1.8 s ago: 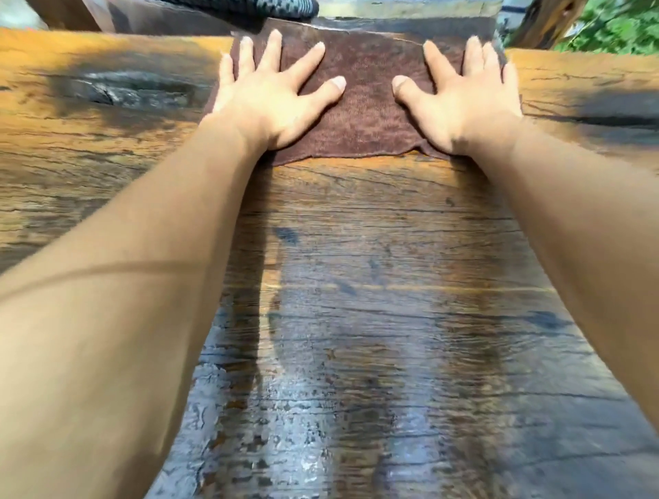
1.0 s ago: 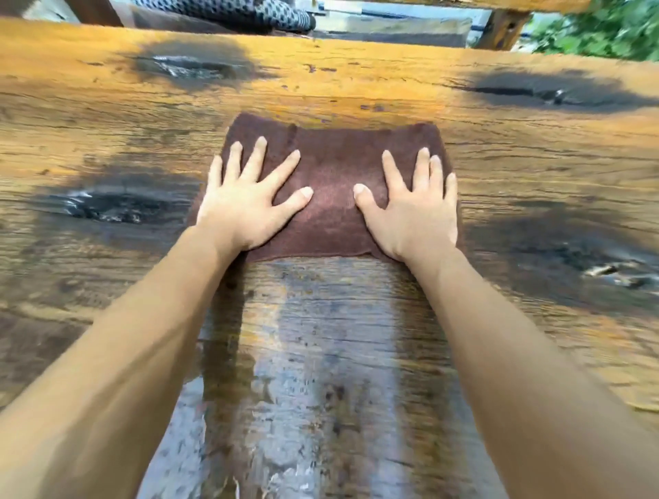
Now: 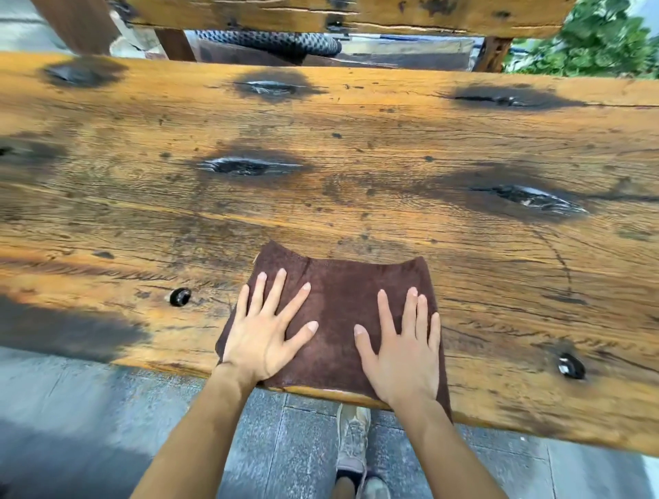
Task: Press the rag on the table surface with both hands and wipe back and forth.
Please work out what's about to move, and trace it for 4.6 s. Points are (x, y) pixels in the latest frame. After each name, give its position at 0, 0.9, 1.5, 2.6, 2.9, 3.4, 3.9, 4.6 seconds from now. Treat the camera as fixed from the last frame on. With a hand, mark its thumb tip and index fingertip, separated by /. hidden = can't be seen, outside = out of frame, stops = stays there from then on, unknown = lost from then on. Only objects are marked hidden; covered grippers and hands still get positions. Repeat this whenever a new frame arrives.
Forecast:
brown rag: (336, 325) (329, 299) (333, 165) (342, 89) (343, 91) (335, 125) (319, 195) (283, 292)
left hand: (312, 323)/(305, 284) (307, 284)/(300, 251) (319, 149)/(313, 130) (330, 73)/(322, 60) (330, 82)/(325, 69) (322, 122)/(317, 105) (303, 194)/(301, 170) (260, 291)/(261, 258)
right hand: (361, 325)/(386, 291) (353, 292)/(380, 263) (352, 153)/(375, 134) (357, 74)/(374, 63) (357, 80)/(373, 67) (351, 121)/(369, 105) (337, 194)/(359, 172) (305, 293)/(333, 261)

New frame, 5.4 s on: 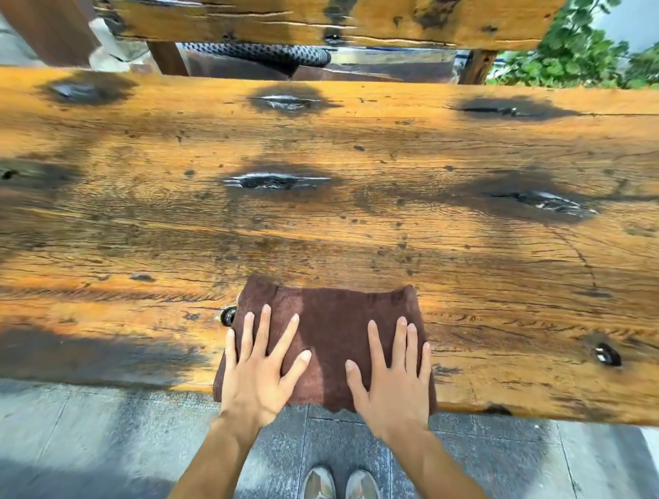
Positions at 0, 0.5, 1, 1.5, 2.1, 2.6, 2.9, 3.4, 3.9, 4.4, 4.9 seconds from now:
brown rag: (327, 348) (319, 345) (305, 310) (291, 273) (274, 219) (268, 184) (268, 161) (275, 133) (282, 112) stops
left hand: (304, 353)/(293, 314) (289, 331)/(276, 299) (276, 287)/(257, 263) (264, 253)/(243, 234) (250, 202)/(234, 185) (248, 166)/(237, 151) (250, 143)/(240, 129) (259, 114)/(249, 99) (267, 94)/(258, 80) (268, 87)/(261, 75) (265, 99)/(261, 86)
right hand: (354, 358)/(377, 325) (346, 347)/(372, 307) (329, 302)/(353, 267) (315, 263)/(336, 235) (295, 213)/(316, 190) (292, 173)/(312, 158) (290, 149)/(309, 133) (293, 118)/(311, 106) (299, 96)/(316, 83) (300, 88)/(317, 77) (298, 101)/(314, 88)

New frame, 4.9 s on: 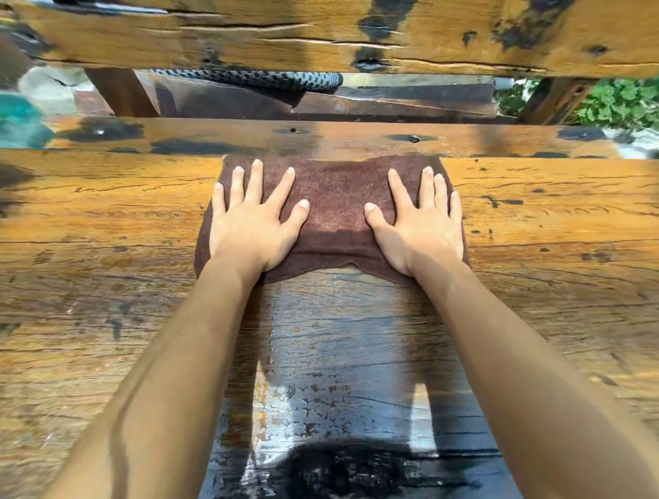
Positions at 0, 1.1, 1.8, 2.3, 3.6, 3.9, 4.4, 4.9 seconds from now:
brown rag: (333, 216) outside outside outside outside outside outside outside
left hand: (304, 203)/(289, 169) outside/(268, 440) outside outside outside outside outside outside
right hand: (371, 205)/(394, 172) outside/(439, 422) outside outside outside outside outside outside

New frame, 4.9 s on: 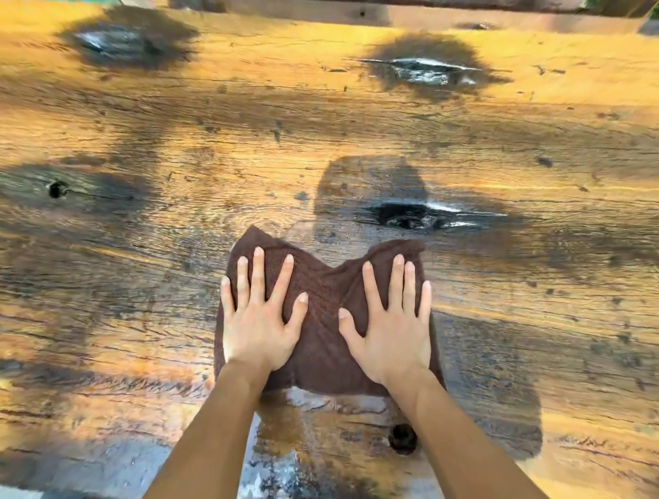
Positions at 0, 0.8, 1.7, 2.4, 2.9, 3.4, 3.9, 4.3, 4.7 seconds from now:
brown rag: (327, 321) (301, 189) (301, 80) (302, 63) (302, 64) (294, 105) (283, 170) (279, 235) (273, 297)
left hand: (301, 295)/(283, 256) (298, 173)/(273, 137) (293, 59)/(271, 28) (294, 37)/(273, 8) (294, 57)/(275, 22) (287, 113)/(271, 70) (281, 182)/(259, 132) (274, 249)/(251, 193) (266, 314)/(244, 255)
right hand: (345, 308)/(374, 264) (319, 172)/(350, 140) (319, 63)/(351, 34) (304, 40)/(342, 12) (303, 57)/(341, 26) (296, 114)/(337, 76) (288, 177)/(331, 131) (284, 247)/(327, 196) (275, 314)/(320, 254)

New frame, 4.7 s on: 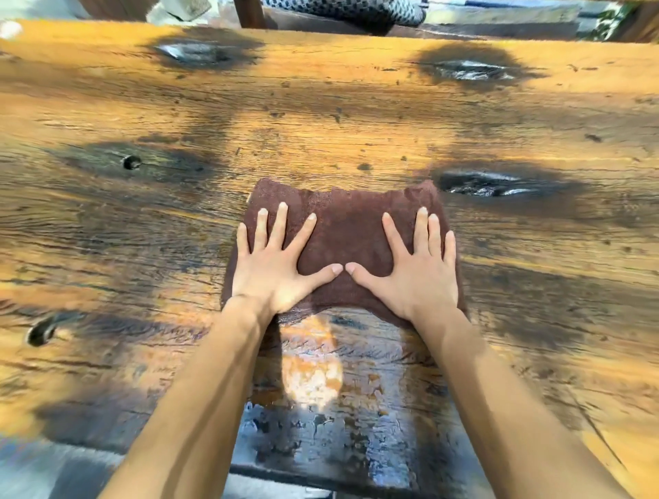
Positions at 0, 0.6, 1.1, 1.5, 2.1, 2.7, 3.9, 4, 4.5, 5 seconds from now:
brown rag: (344, 251) (343, 320) (341, 378) (342, 409) (338, 397) (321, 287) (318, 91) (319, 83) (321, 65) (320, 60)
left hand: (339, 266)/(313, 213) (335, 337)/(307, 271) (334, 395)/(303, 320) (333, 430)/(301, 350) (327, 399)/(300, 333) (310, 267)/(287, 224) (310, 73)/(298, 52) (311, 65)/(301, 45) (313, 40)/(302, 27) (316, 46)/(317, 29)
right hand: (350, 263)/(389, 211) (352, 336)/(394, 278) (352, 400)/(398, 327) (354, 436)/(400, 358) (354, 419)/(398, 350) (334, 286)/(373, 241) (323, 79)/(357, 58) (324, 71)/(357, 52) (326, 47)/(357, 31) (324, 47)/(350, 30)

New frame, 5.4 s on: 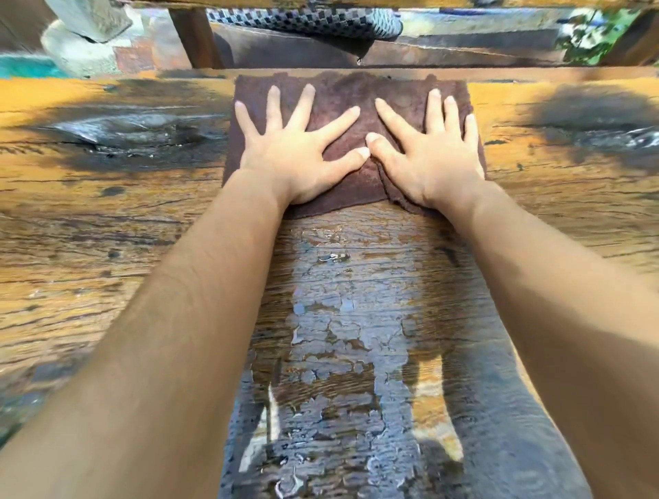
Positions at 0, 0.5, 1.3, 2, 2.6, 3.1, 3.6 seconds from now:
brown rag: (354, 142) (347, 223) outside outside outside outside outside
left hand: (367, 148)/(355, 105) (359, 244)/(345, 185) outside/(352, 466) outside unknown
right hand: (372, 137)/(381, 101) (367, 228)/(383, 175) outside/(401, 437) outside outside outside outside

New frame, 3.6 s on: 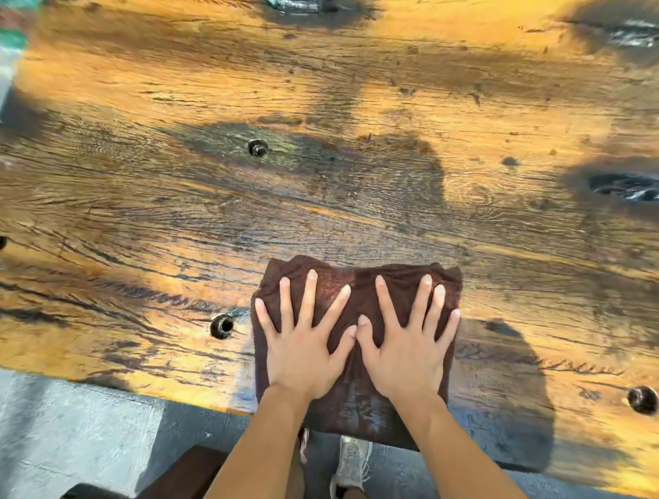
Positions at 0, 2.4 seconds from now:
brown rag: (356, 342) (387, 29)
left hand: (350, 328)/(342, 289) (381, 23)/outside
right hand: (366, 318)/(387, 279) (398, 21)/outside

